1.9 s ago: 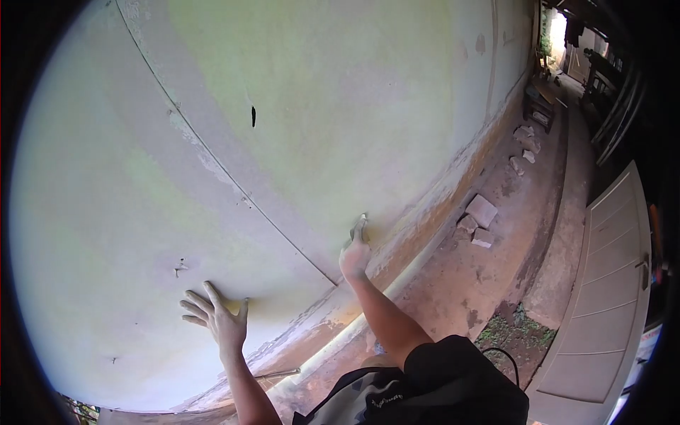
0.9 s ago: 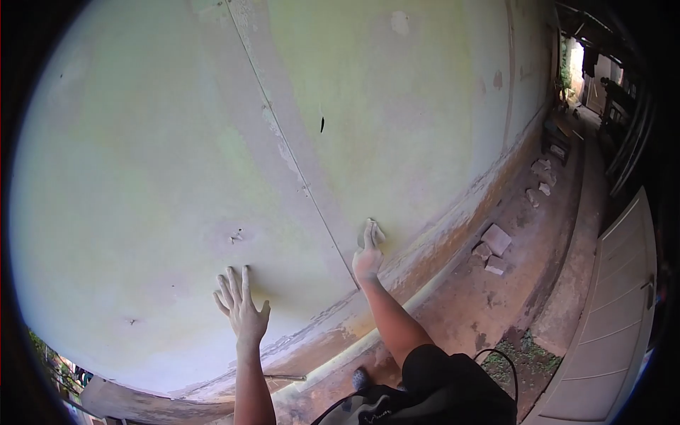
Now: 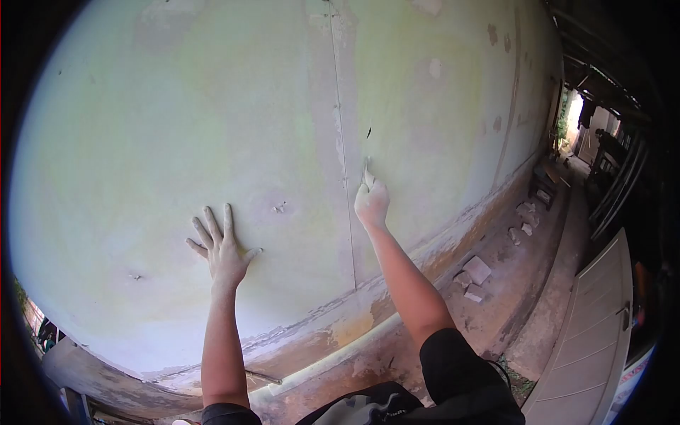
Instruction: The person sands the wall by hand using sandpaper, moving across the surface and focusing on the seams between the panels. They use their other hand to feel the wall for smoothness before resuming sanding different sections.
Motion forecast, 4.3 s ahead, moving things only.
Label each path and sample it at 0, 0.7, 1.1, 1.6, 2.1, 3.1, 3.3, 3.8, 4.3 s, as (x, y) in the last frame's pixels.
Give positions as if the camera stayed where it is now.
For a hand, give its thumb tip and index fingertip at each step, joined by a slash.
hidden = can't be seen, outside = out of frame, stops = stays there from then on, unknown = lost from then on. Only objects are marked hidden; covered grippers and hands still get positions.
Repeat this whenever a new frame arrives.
folded sandpaper sheet: (368, 172) (281, 100) (238, 157) (246, 129) (212, 71) (218, 67) (235, 0) outside outside
left hand: (256, 254)/(223, 206) (191, 224)/(179, 198) (187, 227)/(176, 202) (184, 228)/(176, 203) (184, 229)/(176, 204) (121, 171)/(113, 137) (120, 173)/(112, 138) (121, 175)/(112, 141) (152, 108)/(143, 69)
right hand: (365, 187)/(366, 171) (262, 120)/(260, 84) (234, 182)/(209, 168) (232, 158)/(215, 135) (197, 100)/(182, 75) (215, 94)/(194, 83) (216, 16)/outside outside outside

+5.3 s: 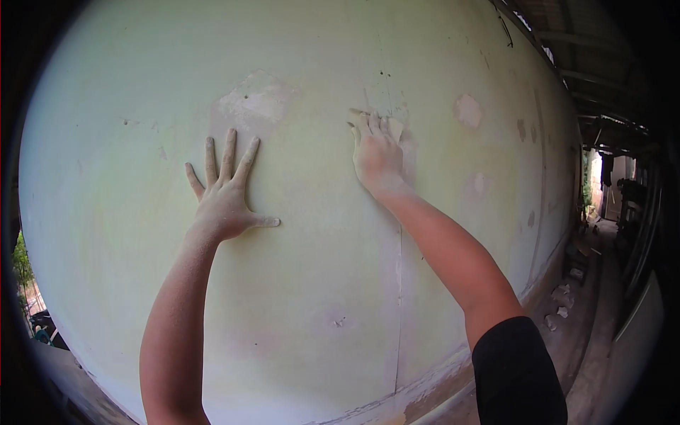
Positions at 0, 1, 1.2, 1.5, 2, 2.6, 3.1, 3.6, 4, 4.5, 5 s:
folded sandpaper sheet: (376, 127) (384, 128) (390, 163) (388, 131) (388, 142) (393, 171) (388, 149) (375, 123) (372, 118) (400, 167) (385, 152)
left hand: (274, 232)/(255, 141) (276, 235)/(255, 143) (282, 234)/(255, 143) (320, 238)/(300, 146) (336, 240)/(322, 150) (336, 240)/(324, 151) (335, 243)/(323, 150) (338, 241)/(325, 153) (340, 240)/(325, 152) (396, 182)/(374, 162) (395, 161)/(387, 157)
right hand: (359, 137)/(365, 114) (371, 135)/(376, 119) (375, 175)/(379, 158) (377, 142)/(378, 125) (377, 153)/(377, 137) (386, 186)/(382, 169) (375, 163)/(376, 146) (357, 130)/(361, 114) (353, 122)/(355, 105) (393, 152)/(382, 152) (408, 149)/(405, 130)

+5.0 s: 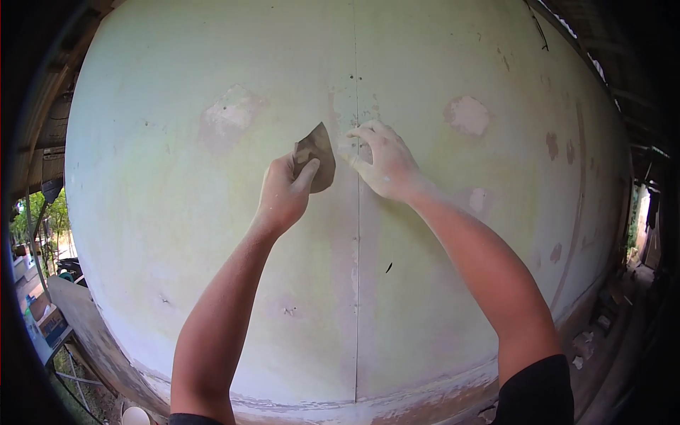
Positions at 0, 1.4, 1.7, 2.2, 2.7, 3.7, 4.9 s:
folded sandpaper sheet: (316, 157) (337, 224) (324, 235) (316, 217) (308, 265) (299, 284) (313, 203)
left hand: (322, 166)/(323, 162) (334, 247)/(357, 235) (306, 265)/(319, 259) (246, 261)/(251, 250) (249, 265)/(255, 255) (249, 269)/(256, 260) (248, 257)/(253, 239)
right hand: (350, 155)/(354, 134) (363, 251)/(363, 206) (323, 270)/(325, 224) (297, 232)/(316, 211) (298, 276)/(311, 260) (297, 304)/(295, 284) (305, 225)/(307, 204)

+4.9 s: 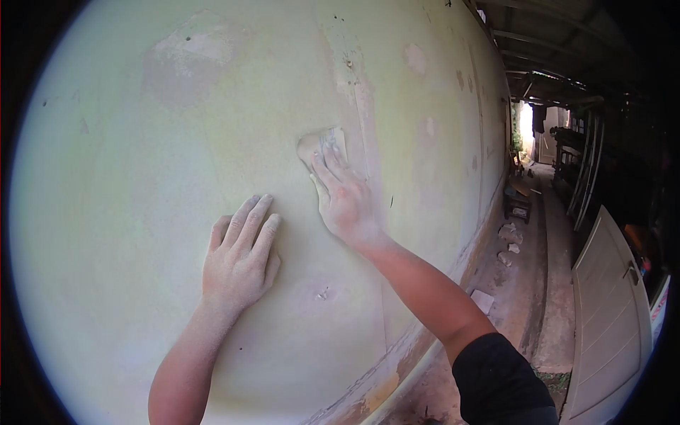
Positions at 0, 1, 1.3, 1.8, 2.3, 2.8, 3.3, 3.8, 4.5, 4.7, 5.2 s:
folded sandpaper sheet: (322, 150) (302, 57) (297, 26) (321, 11) (328, 5) (325, 1) outside (328, 120) (362, 40) (370, 86) (364, 66)
left hand: (265, 250)/(273, 218) (267, 126)/(270, 91) (265, 127)/(267, 94) (262, 131)/(264, 102) (262, 131)/(265, 102) (263, 131)/(265, 104) (263, 130)/(265, 104) (264, 131)/(267, 101) (281, 125)/(278, 94) (305, 107)/(303, 65) (311, 106)/(308, 67)
right hand: (317, 180)/(314, 154) (294, 100)/(296, 56) (289, 50)/(299, 20) (316, 35)/(326, 20) (320, 28)/(323, 22) (315, 31)/(318, 24) (318, 17)/(319, 12) (342, 147)/(332, 119) (362, 59)/(354, 38) (372, 108)/(364, 86) (372, 88)/(361, 68)

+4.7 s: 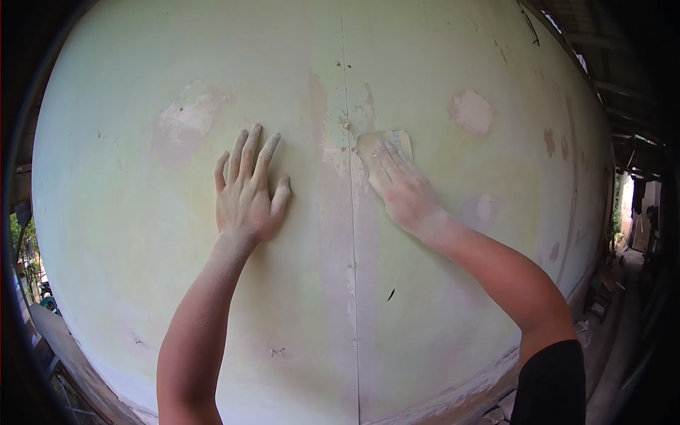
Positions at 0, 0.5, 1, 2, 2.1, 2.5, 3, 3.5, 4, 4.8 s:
folded sandpaper sheet: (384, 151) (378, 124) (374, 99) (368, 57) (367, 49) (384, 112) (369, 100) (358, 57) (361, 38) (347, 87)
left hand: (278, 178)/(274, 134) (286, 178)/(284, 134) (287, 181)/(283, 139) (293, 183)/(288, 140) (292, 186)/(287, 142) (312, 170)/(311, 121) (319, 154)/(308, 109) (315, 155)/(305, 111) unknown
right hand: (384, 179)/(376, 151) (387, 154)/(375, 127) (383, 123)/(368, 101) (355, 75)/(362, 57) (357, 68)/(361, 55) (386, 134)/(375, 111) (374, 120)/(358, 98) (361, 72)/(350, 56) (362, 59)/(357, 45) (366, 106)/(342, 91)

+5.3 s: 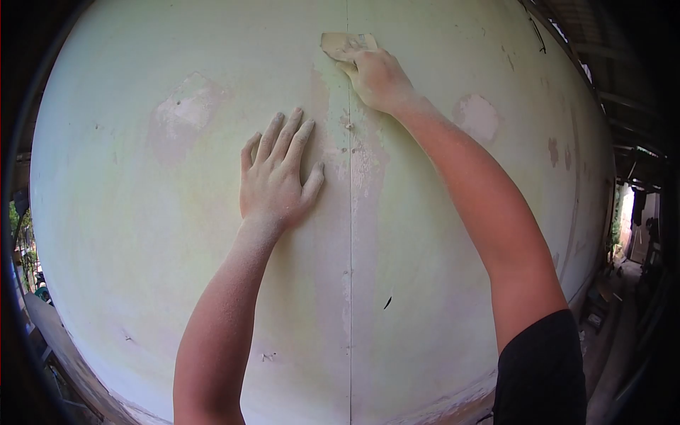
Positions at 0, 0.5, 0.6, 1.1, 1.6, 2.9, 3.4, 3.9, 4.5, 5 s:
folded sandpaper sheet: (347, 48) (344, 50) (325, 84) (353, 93) (354, 92) (377, 63) (403, 150) (396, 151) (400, 141) (397, 194)
left hand: (312, 165)/(308, 119) (310, 164)/(307, 121) (311, 164)/(308, 123) (311, 166)/(308, 124) (311, 168)/(308, 125) (308, 170)/(306, 133) (307, 171)/(305, 136) (306, 171)/(305, 138) (308, 173)/(307, 139) (308, 185)/(308, 151)
right hand: (351, 68)/(341, 57) (350, 75)/(337, 62) (341, 99)/(324, 88) (368, 112)/(352, 99) (355, 110)/(350, 100) (371, 84)/(359, 65) (402, 180)/(388, 159) (397, 177)/(379, 158) (403, 171)/(382, 151) (401, 220)/(381, 204)

